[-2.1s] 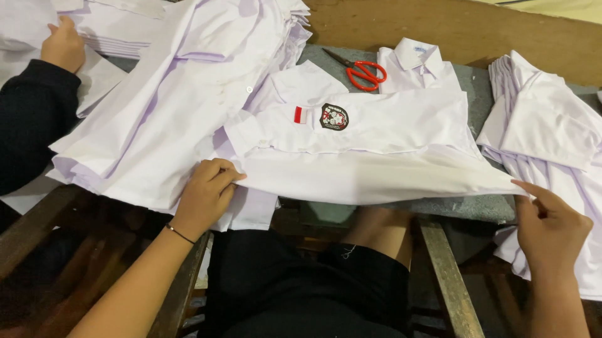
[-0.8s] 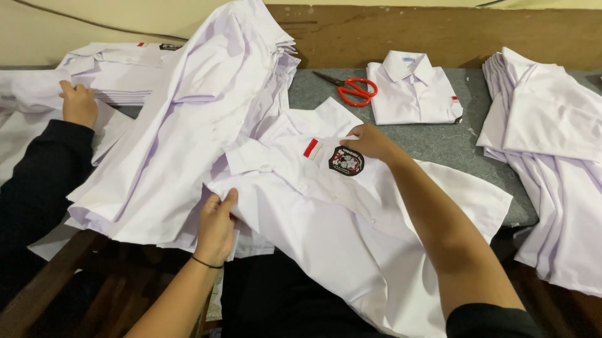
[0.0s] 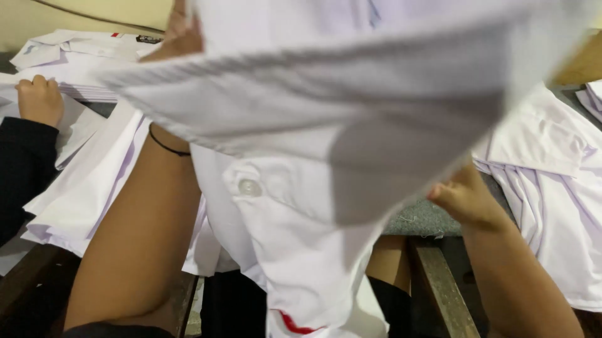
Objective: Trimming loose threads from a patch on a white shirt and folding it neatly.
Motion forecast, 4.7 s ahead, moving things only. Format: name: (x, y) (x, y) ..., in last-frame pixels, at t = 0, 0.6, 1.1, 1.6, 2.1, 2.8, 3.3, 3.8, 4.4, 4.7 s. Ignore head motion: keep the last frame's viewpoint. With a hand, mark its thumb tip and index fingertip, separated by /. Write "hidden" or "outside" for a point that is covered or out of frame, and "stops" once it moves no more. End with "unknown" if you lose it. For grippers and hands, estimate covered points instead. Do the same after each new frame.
white shirt with crest and flag patches: (315, 197) (320, 207) (344, 203) (322, 188) (319, 173) stops
left hand: (281, 65)/(291, 22) (343, 113)/(343, 71) (272, 202)/(254, 203) (263, 131)/(271, 119) (301, 125)/(300, 113) (318, 111)/(321, 94) (313, 112)/(302, 113) (296, 117)/(315, 97) (322, 115)/(323, 113) (317, 117)/(321, 125)
right hand: (433, 222)/(409, 164) (380, 197)/(374, 168) (435, 175)/(444, 174) (362, 127)/(368, 124) (320, 113)/(318, 99) (349, 105)/(359, 119) (348, 109)/(358, 115) (354, 125)/(356, 131) (340, 117)/(337, 117) (340, 118)/(332, 119)

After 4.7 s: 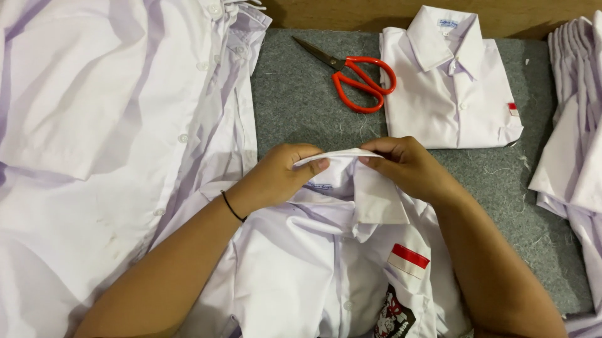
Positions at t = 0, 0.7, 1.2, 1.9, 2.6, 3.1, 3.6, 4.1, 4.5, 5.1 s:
left hand: (323, 159)/(329, 168) (315, 161)/(325, 167) (304, 147)/(313, 146) (300, 144)/(309, 136) (306, 150)/(315, 142) (305, 148)/(313, 141) (327, 166)/(346, 143) (327, 156)/(327, 155) (331, 161)/(333, 153) (340, 177)/(338, 182)
right hand: (363, 163)/(350, 160) (378, 172)/(363, 135) (379, 188)/(366, 191) (387, 155)/(367, 160) (374, 156)/(371, 171) (385, 144)/(378, 165) (380, 144)/(373, 163) (364, 187)/(372, 192) (364, 180)/(361, 175) (358, 196)/(345, 184)

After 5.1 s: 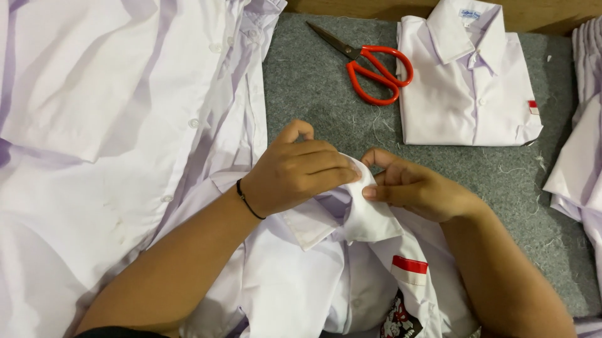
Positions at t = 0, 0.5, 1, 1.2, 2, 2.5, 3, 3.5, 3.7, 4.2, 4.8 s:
left hand: (357, 171)/(355, 176) (354, 167)/(355, 171) (356, 172)/(360, 171) (353, 170)/(356, 171) (363, 195)/(372, 196) (356, 175)/(369, 186) (357, 174)/(367, 180) (350, 170)/(364, 167) (346, 157)/(356, 166) (359, 167)/(362, 179) (360, 167)/(360, 180)
right hand: (372, 192)/(358, 179) (371, 201)/(370, 181) (377, 227)/(385, 221) (375, 227)/(387, 224) (379, 216)/(387, 218) (361, 220)/(349, 212) (362, 229)/(358, 225) (356, 234)/(359, 225) (358, 236)/(356, 225) (374, 172)/(376, 179) (376, 164)/(383, 186)

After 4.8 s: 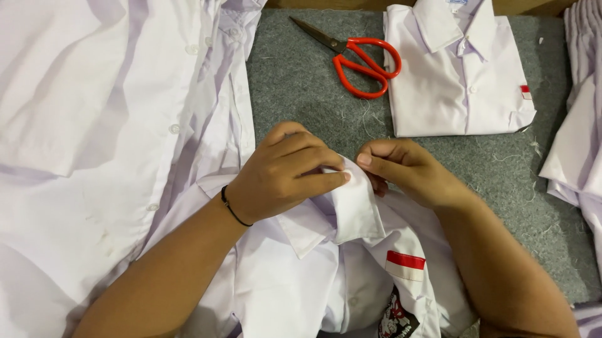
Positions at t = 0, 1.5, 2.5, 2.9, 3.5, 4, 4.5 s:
left hand: (342, 165)/(342, 178) (337, 159)/(350, 166) (336, 151)/(345, 158) (333, 148)/(340, 157) (332, 148)/(340, 155) stops
right hand: (360, 160)/(369, 182) (363, 171)/(363, 176) (353, 192)/(348, 192) (356, 233)/(348, 230) (352, 232)/(351, 223) (349, 246)/(335, 239) (345, 232)/(346, 230)

